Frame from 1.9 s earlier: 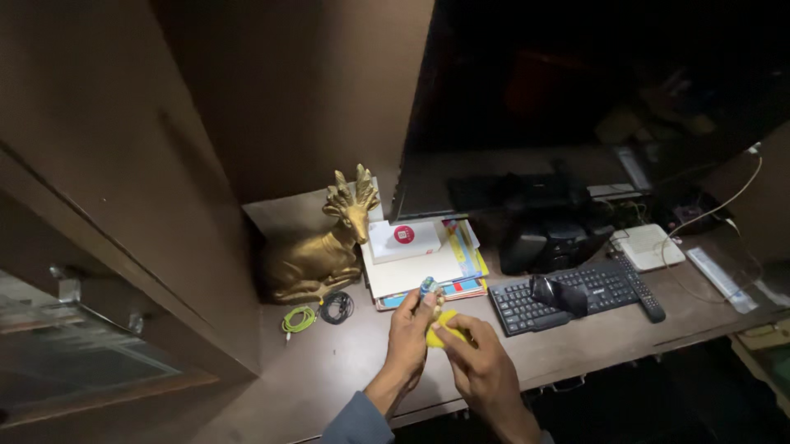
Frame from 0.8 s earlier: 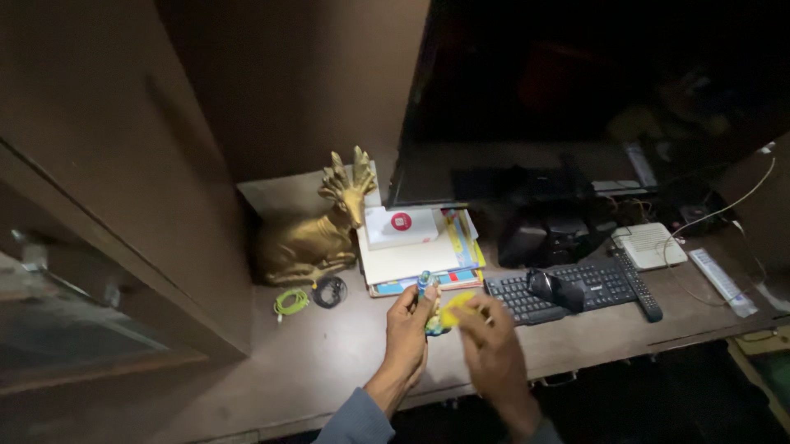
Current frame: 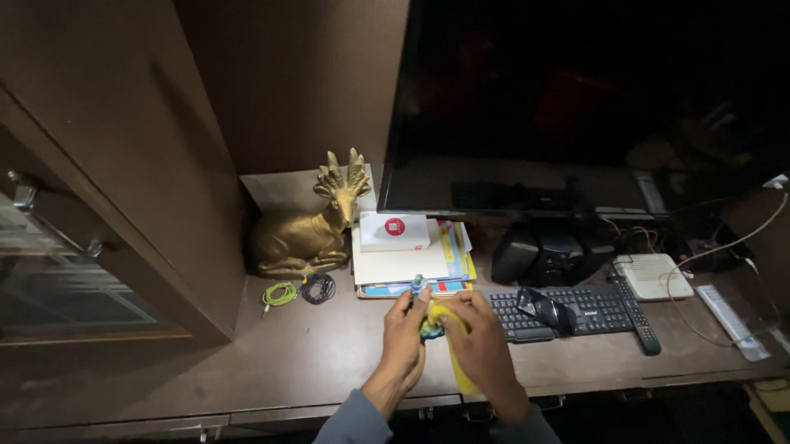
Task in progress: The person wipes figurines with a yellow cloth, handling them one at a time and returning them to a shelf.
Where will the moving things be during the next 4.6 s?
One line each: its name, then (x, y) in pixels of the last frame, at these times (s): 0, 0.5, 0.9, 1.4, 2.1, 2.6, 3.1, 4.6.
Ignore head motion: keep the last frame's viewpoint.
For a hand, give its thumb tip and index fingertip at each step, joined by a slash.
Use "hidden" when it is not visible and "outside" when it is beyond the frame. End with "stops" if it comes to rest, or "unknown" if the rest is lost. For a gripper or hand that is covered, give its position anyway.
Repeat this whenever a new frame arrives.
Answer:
small colorful figurine with blue base: (425, 310) (410, 303) (413, 303) (417, 302) (418, 301) (417, 304) (424, 309) (416, 294)
yellow cloth: (456, 345) (443, 331) (443, 328) (449, 340) (437, 308) (440, 330) (448, 350) (440, 330)
left hand: (423, 291)/(433, 288) (400, 283)/(417, 279) (404, 285)/(421, 280) (407, 282)/(430, 275) (408, 282)/(425, 283) (411, 279)/(426, 281) (421, 289)/(433, 293) (406, 276)/(422, 270)
right hand: (444, 318)/(441, 306) (432, 306)/(428, 295) (431, 302)/(432, 288) (435, 315)/(434, 306) (448, 324)/(443, 310) (445, 332)/(432, 318) (435, 327)/(441, 317) (442, 336)/(440, 315)

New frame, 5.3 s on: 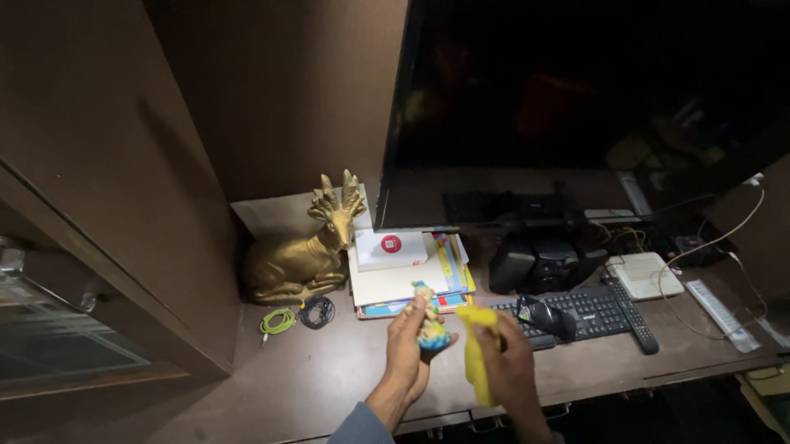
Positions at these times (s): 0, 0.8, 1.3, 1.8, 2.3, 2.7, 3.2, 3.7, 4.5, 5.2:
small colorful figurine with blue base: (430, 318) (445, 331) (444, 333) (443, 332) (446, 332) (440, 338) (445, 334) (440, 339) (439, 330) (432, 322)
yellow cloth: (476, 350) (458, 318) (474, 341) (476, 345) (479, 345) (484, 361) (469, 329) (459, 341) (461, 334) (482, 364)
left hand: (418, 300)/(434, 303) (430, 304)/(455, 311) (432, 306)/(447, 303) (431, 305)/(446, 305) (432, 302)/(450, 307) (426, 307)/(441, 308) (440, 312)/(450, 306) (435, 322)/(440, 309) (425, 307)/(445, 300) (418, 303)/(437, 297)
right hand: (479, 328)/(474, 317) (466, 326)/(457, 301) (474, 316)/(467, 297) (469, 321)/(469, 307) (480, 312)/(475, 302) (467, 331)/(463, 319) (464, 309)/(462, 287) (455, 338)/(455, 316) (455, 323)/(454, 295) (477, 349)/(462, 334)

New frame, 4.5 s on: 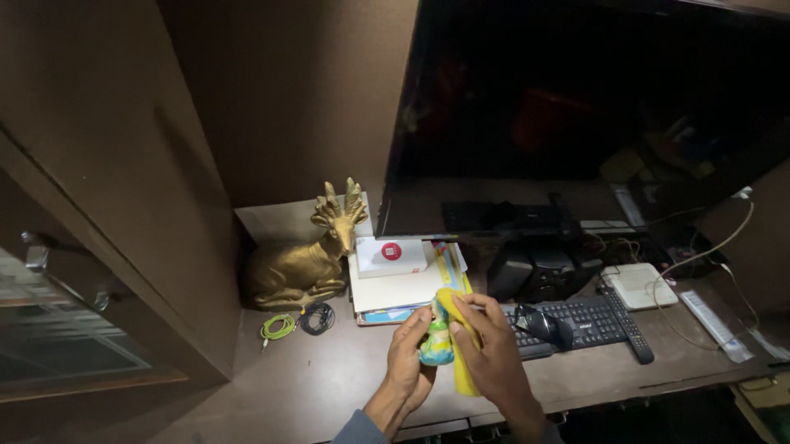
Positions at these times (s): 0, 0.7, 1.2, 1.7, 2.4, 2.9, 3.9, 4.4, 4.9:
small colorful figurine with blue base: (437, 333) (430, 326) (429, 317) (424, 315) (429, 318) (430, 321) (425, 326) (428, 330) (431, 324)
yellow cloth: (459, 338) (480, 368) (452, 335) (429, 348) (467, 353) (458, 341) (453, 344) (451, 316) (491, 339)
left hand: (424, 310)/(443, 304) (417, 306)/(436, 300) (422, 303)/(433, 297) (422, 304)/(425, 294) (410, 300)/(434, 290) (412, 299)/(434, 295) (410, 304)/(427, 302) (423, 310)/(433, 308) (417, 303)/(438, 303)
right hand: (454, 327)/(453, 298) (475, 353)/(460, 338) (454, 357)/(442, 332) (441, 375)/(428, 362) (461, 333)/(454, 315) (457, 342)/(453, 324) (454, 354)/(446, 335) (457, 334)/(443, 319) (500, 318)/(495, 296)

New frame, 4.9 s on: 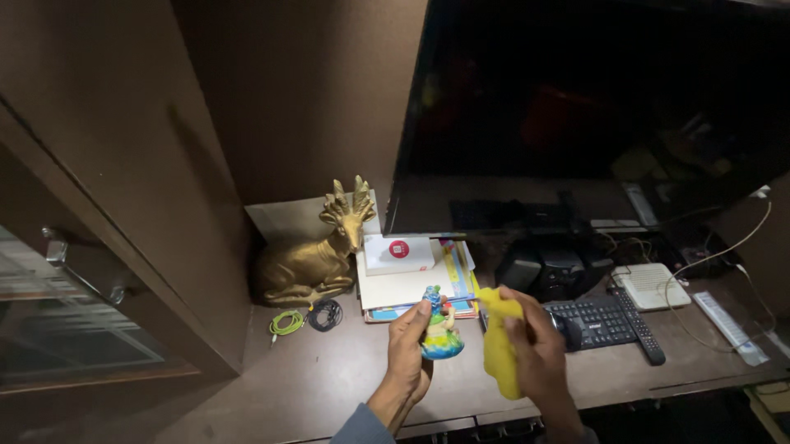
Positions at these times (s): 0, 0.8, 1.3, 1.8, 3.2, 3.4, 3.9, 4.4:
small colorful figurine with blue base: (438, 326) (442, 321) (442, 322) (435, 334) (442, 323) (441, 326) (442, 326) (458, 339)
yellow cloth: (499, 340) (476, 362) (488, 354) (494, 363) (475, 376) (473, 383) (457, 331) (470, 321)
left hand: (424, 304)/(445, 304) (424, 299)/(449, 298) (419, 298)/(453, 297) (414, 302)/(450, 311) (430, 300)/(452, 310) (429, 304)/(447, 312) (431, 306)/(446, 302) (457, 329)/(463, 308)
right hand: (509, 319)/(503, 297) (473, 333)/(465, 325) (486, 325)/(479, 308) (492, 330)/(479, 321) (475, 338)/(463, 326) (467, 345)/(461, 328) (457, 340)/(455, 303) (479, 331)/(468, 298)

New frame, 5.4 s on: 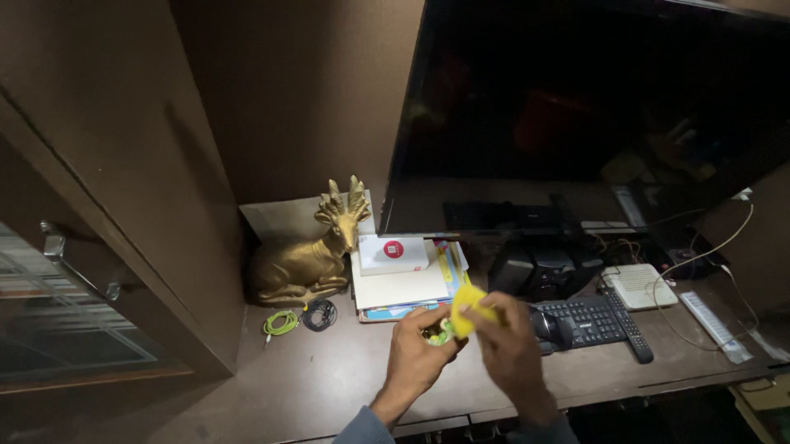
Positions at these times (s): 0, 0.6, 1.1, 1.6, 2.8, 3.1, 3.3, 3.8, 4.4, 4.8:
small colorful figurine with blue base: (442, 331) (435, 330) (442, 324) (433, 316) (444, 329) (443, 321) (441, 315) (439, 311) (437, 304) (425, 309)
yellow cloth: (468, 311) (460, 314) (516, 314) (493, 344) (477, 319) (487, 334) (484, 316) (462, 322) (480, 334) (473, 333)
left hand: (463, 340)/(456, 307) (450, 340)/(437, 286) (455, 341)/(441, 310) (434, 314)/(436, 304) (437, 312)/(457, 295) (432, 310)/(448, 290) (425, 307)/(443, 288) (424, 305)/(443, 283) (416, 297)/(440, 283) (412, 296)/(411, 284)
right hand: (473, 327)/(463, 307) (469, 332)/(454, 314) (516, 296)/(517, 278) (488, 334)/(481, 305) (489, 325)/(474, 296) (491, 330)/(482, 301) (488, 320)/(488, 288) (473, 344)/(453, 314) (488, 330)/(478, 295) (478, 326)/(509, 288)

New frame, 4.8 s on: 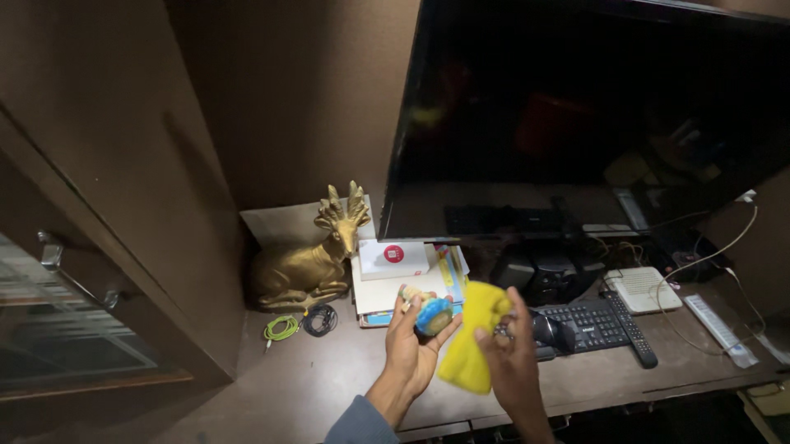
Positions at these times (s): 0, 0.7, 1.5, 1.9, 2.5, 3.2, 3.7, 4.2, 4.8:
small colorful figurine with blue base: (427, 311) (432, 315) (424, 314) (432, 316) (433, 311) (456, 320) (461, 320) (468, 307) (558, 268)
yellow cloth: (475, 335) (460, 322) (443, 339) (463, 322) (492, 348) (487, 337) (490, 340) (508, 348) (577, 321)
left hand: (413, 298)/(413, 286) (424, 299)/(435, 294) (427, 303)/(425, 297) (429, 300)/(429, 296) (440, 304)/(418, 285) (466, 331)/(457, 292) (466, 323)/(462, 295) (483, 324)/(469, 285) (575, 300)/(553, 258)
right hand: (480, 328)/(511, 290) (465, 320)/(479, 279) (450, 371)/(436, 342) (475, 322)/(473, 292) (508, 337)/(501, 308) (499, 320)/(487, 293) (502, 328)/(489, 303) (509, 334)/(517, 316) (567, 310)/(567, 296)

